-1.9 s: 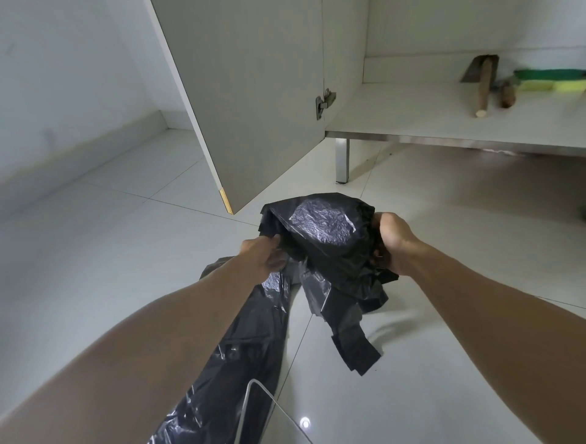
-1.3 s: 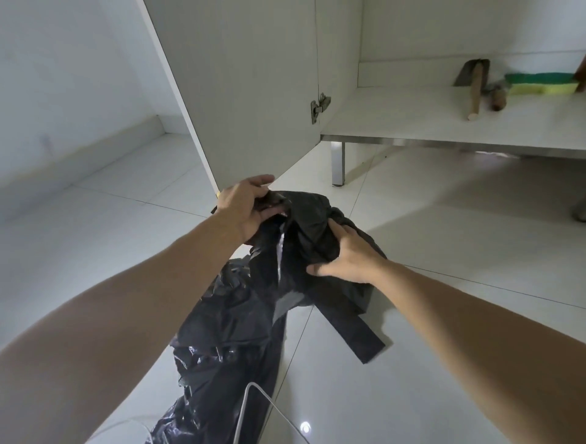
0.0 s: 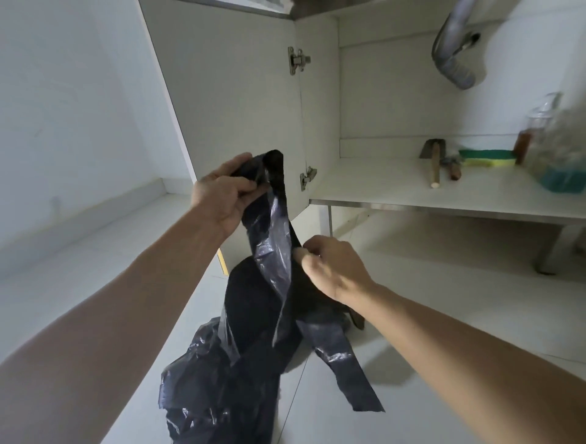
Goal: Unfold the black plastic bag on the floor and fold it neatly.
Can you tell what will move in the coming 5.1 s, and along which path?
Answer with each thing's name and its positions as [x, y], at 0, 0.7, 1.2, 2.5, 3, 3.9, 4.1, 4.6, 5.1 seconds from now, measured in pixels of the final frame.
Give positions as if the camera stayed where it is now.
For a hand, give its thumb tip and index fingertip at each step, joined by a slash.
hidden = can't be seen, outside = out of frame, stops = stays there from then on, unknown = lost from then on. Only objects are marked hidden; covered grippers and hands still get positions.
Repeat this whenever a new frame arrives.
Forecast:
black plastic bag: [279, 243] [415, 160] [520, 158] [486, 371] [480, 371] [476, 366] [475, 369] [471, 373] [469, 380]
left hand: [254, 194]/[256, 164] [330, 77]/[309, 77] [453, 89]/[448, 92] [441, 408]/[438, 385] [472, 416]/[447, 374] [464, 379]/[436, 341] [461, 387]/[427, 347] [466, 348]/[449, 317] [440, 330]/[413, 303]
right hand: [290, 248]/[306, 259] [513, 95]/[520, 88] outside outside/[545, 438] [525, 430]/[520, 404] [512, 380]/[516, 355] [527, 387]/[533, 361] [498, 351]/[504, 329] [525, 350]/[550, 334]

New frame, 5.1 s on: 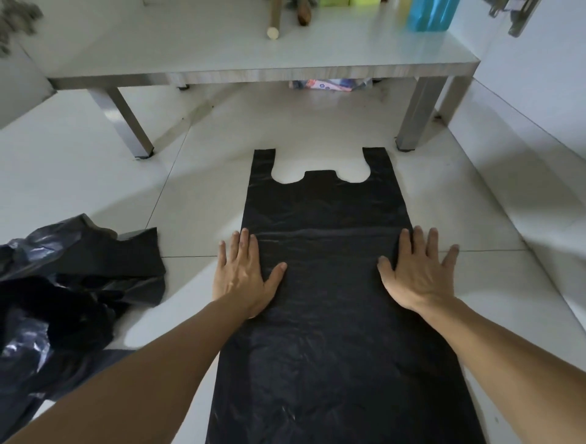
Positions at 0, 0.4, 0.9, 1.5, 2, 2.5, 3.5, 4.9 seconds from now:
black plastic bag: [73, 279] [73, 279] [73, 279] [73, 279] [73, 279] [80, 280] [107, 251] [267, 239]
left hand: [283, 261]/[253, 229] [299, 232]/[279, 203] [300, 255]/[274, 218] [306, 394]/[280, 329] [200, 376]/[180, 329] outside outside outside/[127, 394]
right hand: [378, 255]/[404, 227] [340, 225]/[357, 200] [349, 220]/[367, 196] [399, 388]/[402, 324] [334, 312]/[350, 282] [102, 327]/[130, 313] [19, 194]/[3, 191] [284, 197]/[294, 208]

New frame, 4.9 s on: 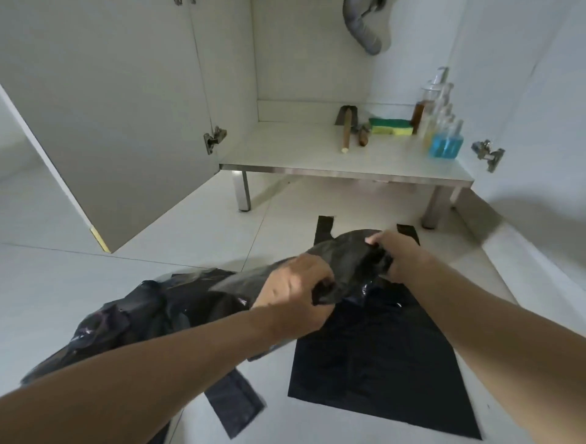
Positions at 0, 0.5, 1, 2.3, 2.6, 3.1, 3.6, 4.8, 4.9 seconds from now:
black plastic bag: [334, 270] [374, 274] [415, 278] [417, 292] [414, 296] [419, 304] [388, 240] [373, 312] [373, 313]
left hand: [332, 294]/[329, 285] [307, 284]/[300, 311] [361, 291]/[369, 309] [348, 254]/[328, 250] [355, 278]/[353, 288] [374, 252]/[394, 272] [372, 216]/[346, 188] [319, 306]/[320, 281] [313, 303]/[316, 283]

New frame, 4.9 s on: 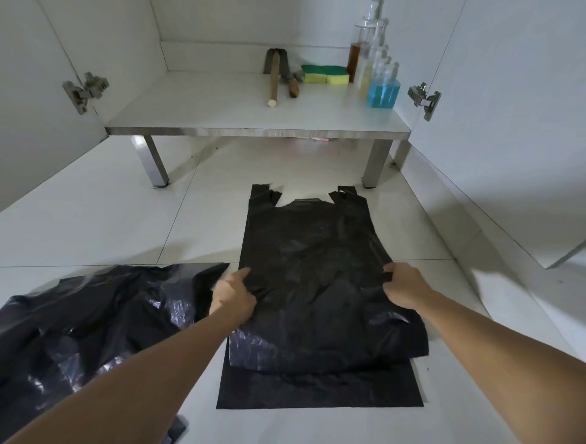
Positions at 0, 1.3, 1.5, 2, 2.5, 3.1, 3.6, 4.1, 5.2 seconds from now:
black plastic bag: [319, 284] [315, 293] [310, 269] [315, 295] [318, 289] [309, 293] [309, 300] [311, 294] [319, 291]
left hand: [243, 291]/[246, 266] [240, 308]/[227, 283] [238, 241]/[242, 216] [246, 321]/[241, 294] [246, 338]/[224, 302] [225, 348]/[213, 307] [272, 351]/[266, 314] [281, 347]/[266, 308] [313, 346]/[296, 308]
right hand: [391, 284]/[384, 276] [388, 312]/[399, 291] [392, 283]/[388, 269] [390, 321]/[391, 304] [394, 331]/[418, 295] [388, 370]/[409, 321] [363, 355]/[371, 327] [339, 366]/[342, 331] [334, 329]/[339, 295]

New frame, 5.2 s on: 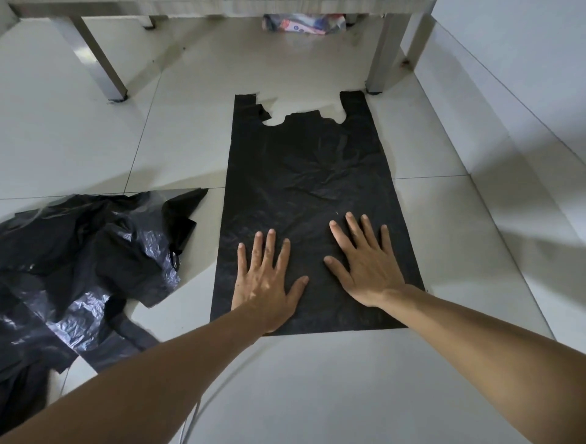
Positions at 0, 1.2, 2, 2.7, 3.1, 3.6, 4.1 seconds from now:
black plastic bag: [311, 215] [305, 208] [288, 181] [299, 188] [305, 194] [309, 196] [305, 229]
left hand: [305, 273]/[285, 235] [273, 174]/[256, 150] [271, 172]/[255, 145] [271, 172]/[255, 144] [271, 171]/[255, 143] [271, 170]/[254, 144] [267, 169]/[252, 161]
right hand: [328, 255]/[335, 220] [326, 180]/[338, 158] [243, 91]/[243, 89] [245, 106]/[247, 91] [284, 133]/[285, 116] [349, 124]/[369, 107] [351, 193]/[366, 168]

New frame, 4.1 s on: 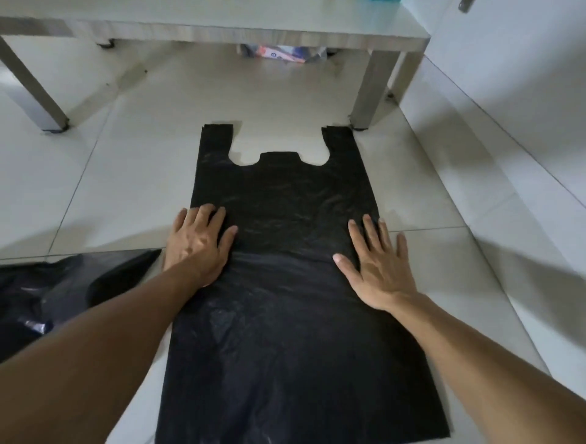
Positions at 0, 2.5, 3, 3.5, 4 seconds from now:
black plastic bag: [50, 293] outside outside outside outside
left hand: [236, 224]/[220, 210] outside unknown
right hand: [338, 253]/[354, 219] outside unknown

